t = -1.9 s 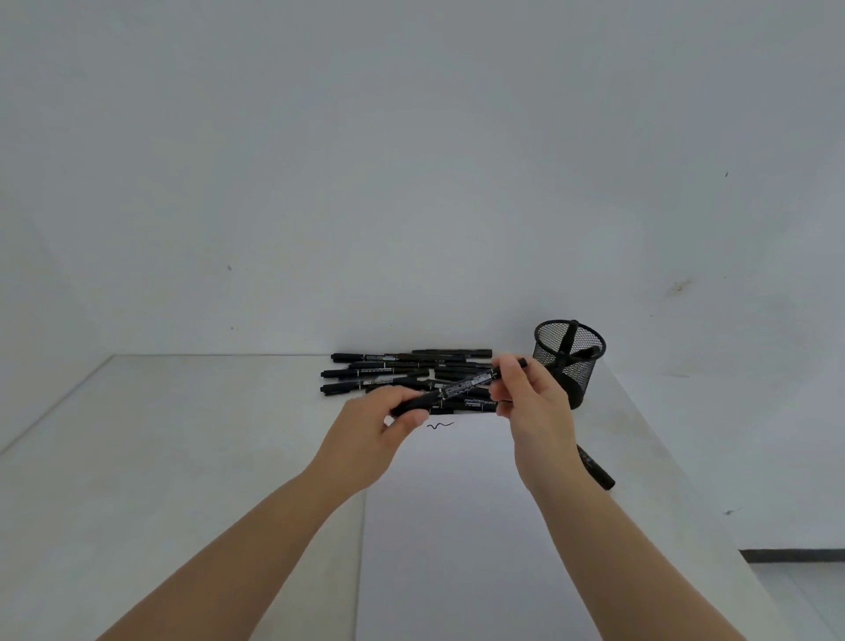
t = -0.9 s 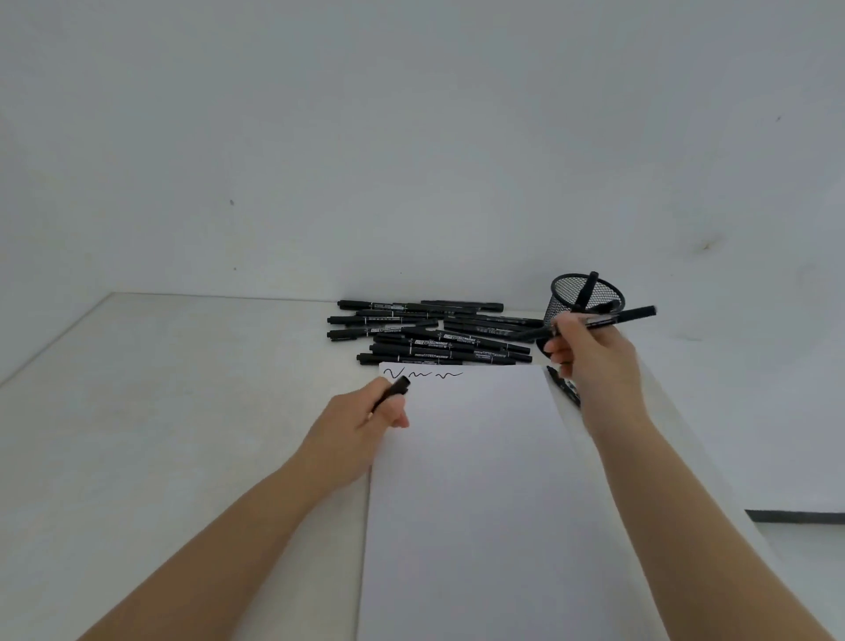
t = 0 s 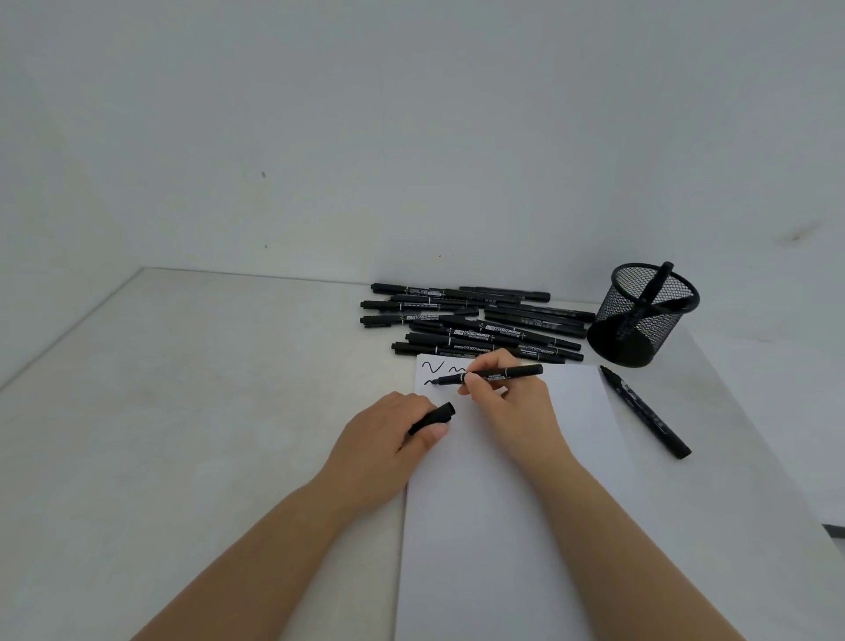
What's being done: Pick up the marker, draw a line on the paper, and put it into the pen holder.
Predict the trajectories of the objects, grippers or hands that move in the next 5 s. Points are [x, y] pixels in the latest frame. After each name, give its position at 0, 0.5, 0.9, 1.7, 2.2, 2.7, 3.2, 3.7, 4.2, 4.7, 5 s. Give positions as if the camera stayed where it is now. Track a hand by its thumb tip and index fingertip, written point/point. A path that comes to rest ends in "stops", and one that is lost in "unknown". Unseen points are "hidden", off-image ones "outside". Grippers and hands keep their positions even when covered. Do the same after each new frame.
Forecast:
slim black marker: [488, 375] [524, 370] [507, 376] [476, 387] [471, 384] [511, 397] [729, 227] [672, 285] [645, 303] [632, 300] [632, 300]
slim black marker: [454, 341] [454, 341] [454, 341] [454, 341] [454, 341] [454, 341] [454, 341] [468, 346] [453, 325] [538, 349] [544, 347]
left hand: [442, 417]/[438, 417] [438, 414]/[419, 430] [438, 417]/[422, 435] [425, 404]/[425, 438] [421, 397]/[430, 421] [511, 390]/[500, 399] [433, 333]/[436, 320] [436, 336]/[436, 325] [434, 321]/[433, 315] [507, 364]/[504, 393] [505, 371]/[500, 418]
right hand: [469, 376]/[466, 374] [520, 356]/[507, 364] [501, 362]/[500, 373] [463, 384]/[463, 387] [491, 368]/[493, 372] [508, 396]/[503, 384] [728, 219]/[782, 177] [685, 269]/[702, 244] [664, 290]/[678, 272] [548, 329]/[519, 349] [545, 326]/[535, 357]

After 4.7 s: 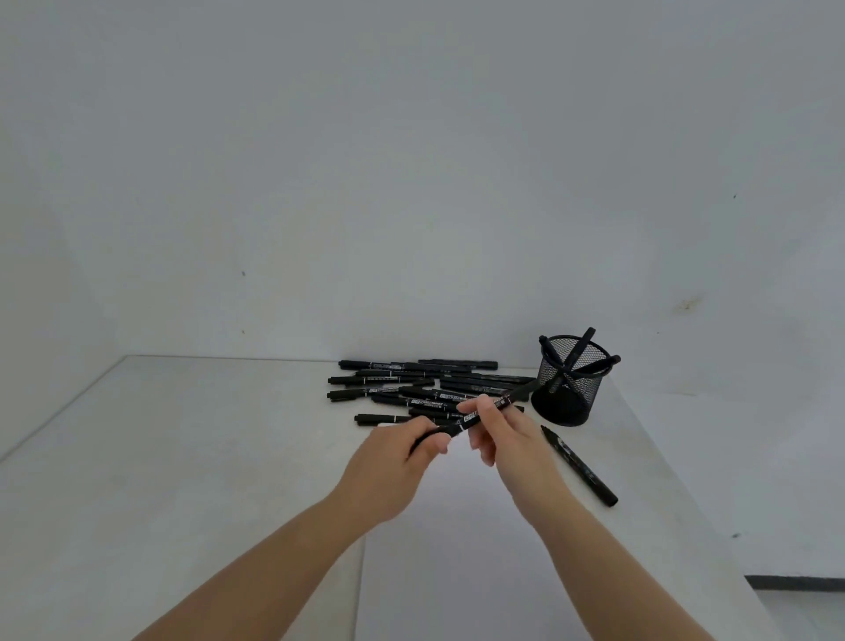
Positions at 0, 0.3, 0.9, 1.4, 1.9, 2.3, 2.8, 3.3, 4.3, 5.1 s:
slim black marker: [478, 414] [481, 411] [477, 429] [474, 434] [481, 438] [445, 458] [439, 463] [424, 440] [602, 335] [558, 367]
left hand: [446, 428]/[443, 454] [443, 434]/[438, 476] [407, 486]/[409, 501] [406, 484]/[406, 502] [408, 488]/[401, 503] [410, 489]/[405, 501] [402, 481]/[400, 502] [383, 447]/[386, 463] [428, 369]/[428, 367] [451, 376]/[448, 371]
right hand: [477, 396]/[455, 415] [477, 394]/[467, 421] [456, 424]/[450, 431] [456, 431]/[452, 440] [465, 428]/[458, 439] [440, 445]/[442, 454] [418, 462]/[422, 466] [442, 426]/[443, 427] [597, 326]/[615, 300] [569, 450]/[576, 453]

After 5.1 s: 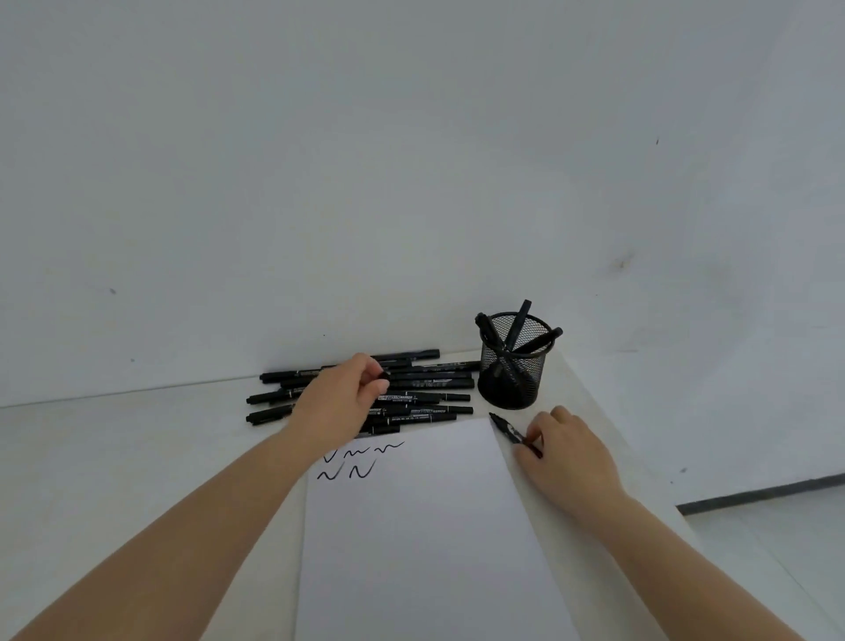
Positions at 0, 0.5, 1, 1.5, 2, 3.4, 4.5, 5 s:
thick black marker: [523, 443] [433, 476] [378, 531] [378, 540] [409, 506] [529, 348] stops
black marker cap: [382, 377] [353, 478] [329, 528] [342, 534] [373, 500] hidden hidden hidden
slim black marker: [372, 431] [372, 431] [372, 431] [372, 431] [372, 431] [317, 422] [453, 420] [447, 429]
left hand: [385, 376]/[382, 370] [358, 479]/[364, 484] [345, 520]/[351, 528] [346, 524]/[341, 529] [387, 488]/[372, 516] [274, 427]/[281, 417] [348, 510]/[355, 503] [350, 511]/[357, 503]
right hand: [521, 435]/[529, 437] [440, 477]/[430, 469] [404, 517]/[388, 504] [404, 536]/[400, 528] [434, 526]/[428, 507] [527, 326]/[539, 296] [430, 419]/[427, 433] [422, 432]/[422, 443]

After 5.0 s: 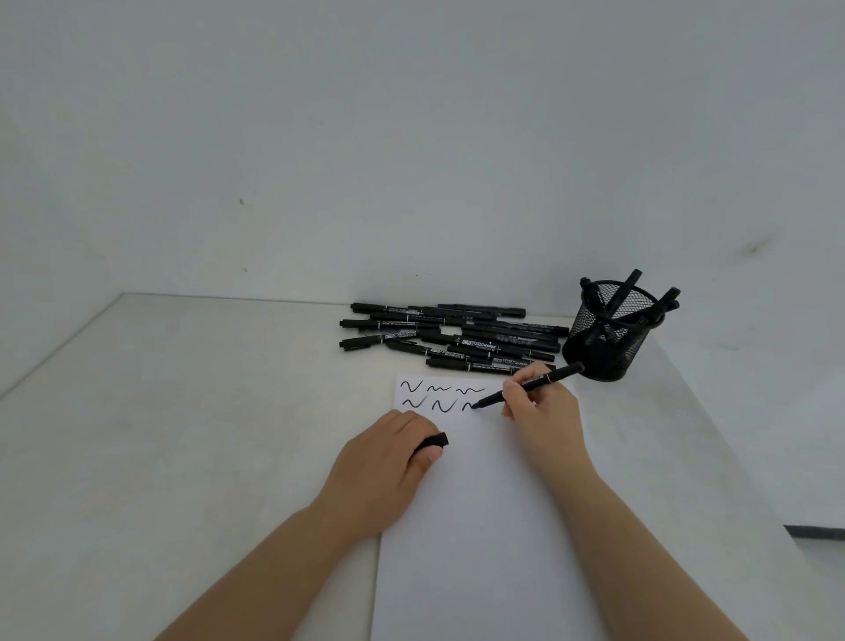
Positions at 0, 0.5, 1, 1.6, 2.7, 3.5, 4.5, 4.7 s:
slim black marker: [528, 386] [548, 372] [513, 407] [477, 419] [489, 381] [662, 280] hidden hidden
thick black marker: [520, 328] [520, 328] [520, 328] [520, 328] [520, 328] [520, 328] [523, 311] [515, 372]
left hand: [436, 438]/[439, 433] [434, 431]/[431, 431] [433, 435]/[431, 439] [434, 436]/[431, 444] [496, 384]/[489, 378] [445, 304]/[446, 301] [494, 320]/[508, 317] [489, 388]/[496, 389]
right hand: [508, 382]/[508, 392] [534, 358]/[519, 366] [504, 396]/[502, 407] [467, 408]/[476, 423] [490, 394]/[479, 384] [656, 268]/[668, 229] [552, 319]/[538, 320] [535, 354]/[516, 366]

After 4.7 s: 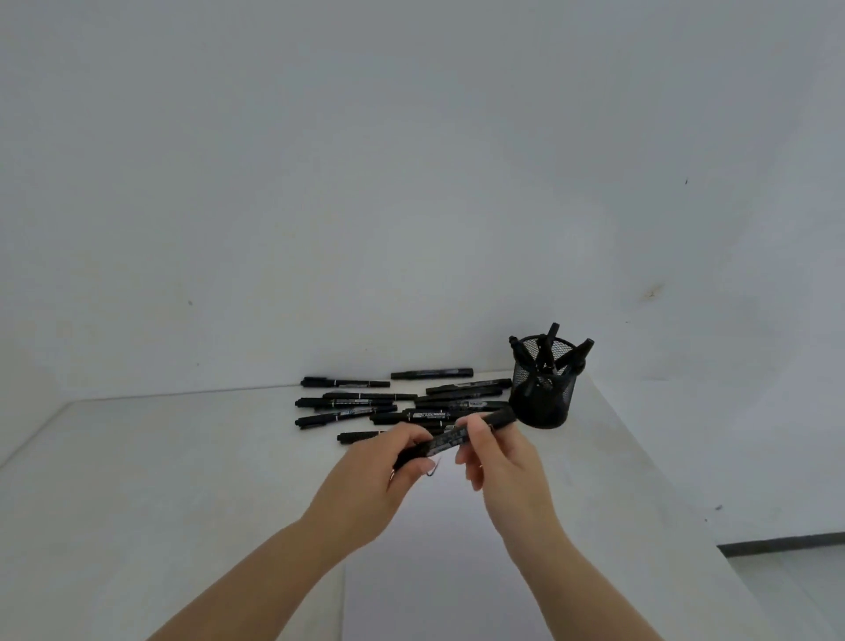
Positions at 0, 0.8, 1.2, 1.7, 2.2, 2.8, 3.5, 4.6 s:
thick black marker: [456, 435] [466, 493] [517, 429] [499, 429] [513, 428] [485, 450] [454, 460] [431, 465]
left hand: [432, 454]/[438, 455] [413, 521]/[386, 566] [354, 452]/[361, 489] [426, 496]/[420, 509] [424, 494]/[421, 513] [424, 499]/[422, 512] [415, 488]/[420, 507] [408, 469]/[406, 484]
right hand: [469, 417]/[454, 430] [440, 475]/[454, 508] [491, 437]/[483, 428] [483, 428]/[481, 432] [494, 426]/[495, 429] [481, 437]/[471, 450] [447, 445]/[458, 462] [451, 476]/[446, 449]

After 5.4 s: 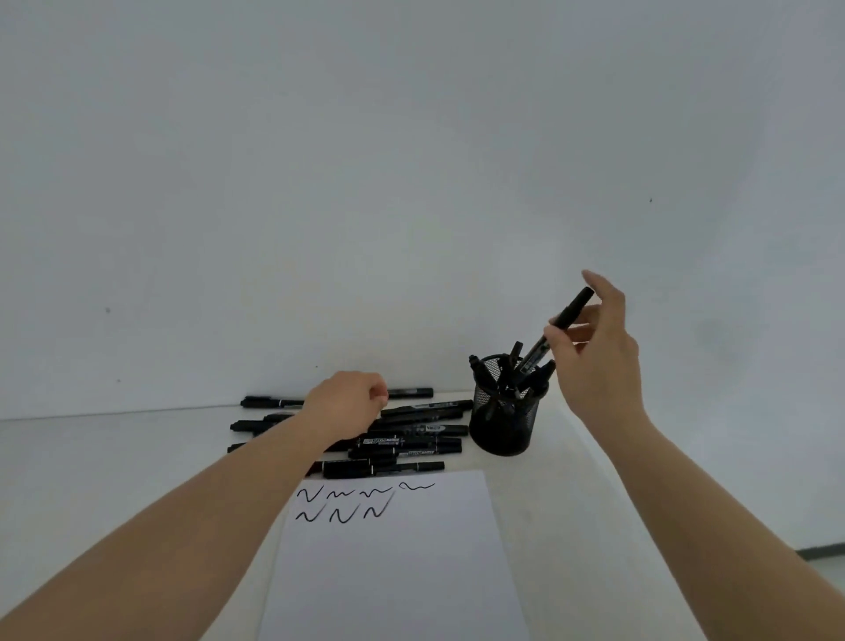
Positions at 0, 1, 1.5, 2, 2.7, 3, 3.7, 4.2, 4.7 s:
thick black marker: [551, 336] [531, 366] [523, 379] stops
thick black marker: [425, 408] [415, 372] [424, 474] [534, 463] [472, 443] [448, 464] [466, 460] [437, 487] [406, 496]
left hand: [383, 391]/[385, 393] [385, 383]/[381, 383] [371, 491]/[363, 508] [300, 527]/[277, 593] [341, 526]/[330, 567] [370, 532]/[353, 563] [370, 536]/[357, 566] [362, 526]/[362, 548] [357, 523]/[354, 553]
right hand: [551, 324]/[579, 271] [506, 382]/[495, 381] [418, 446]/[399, 483] [524, 438]/[504, 465] [445, 433]/[441, 447] [430, 460]/[429, 467] [438, 453]/[439, 456] [432, 469]/[417, 487] [395, 478]/[396, 504]

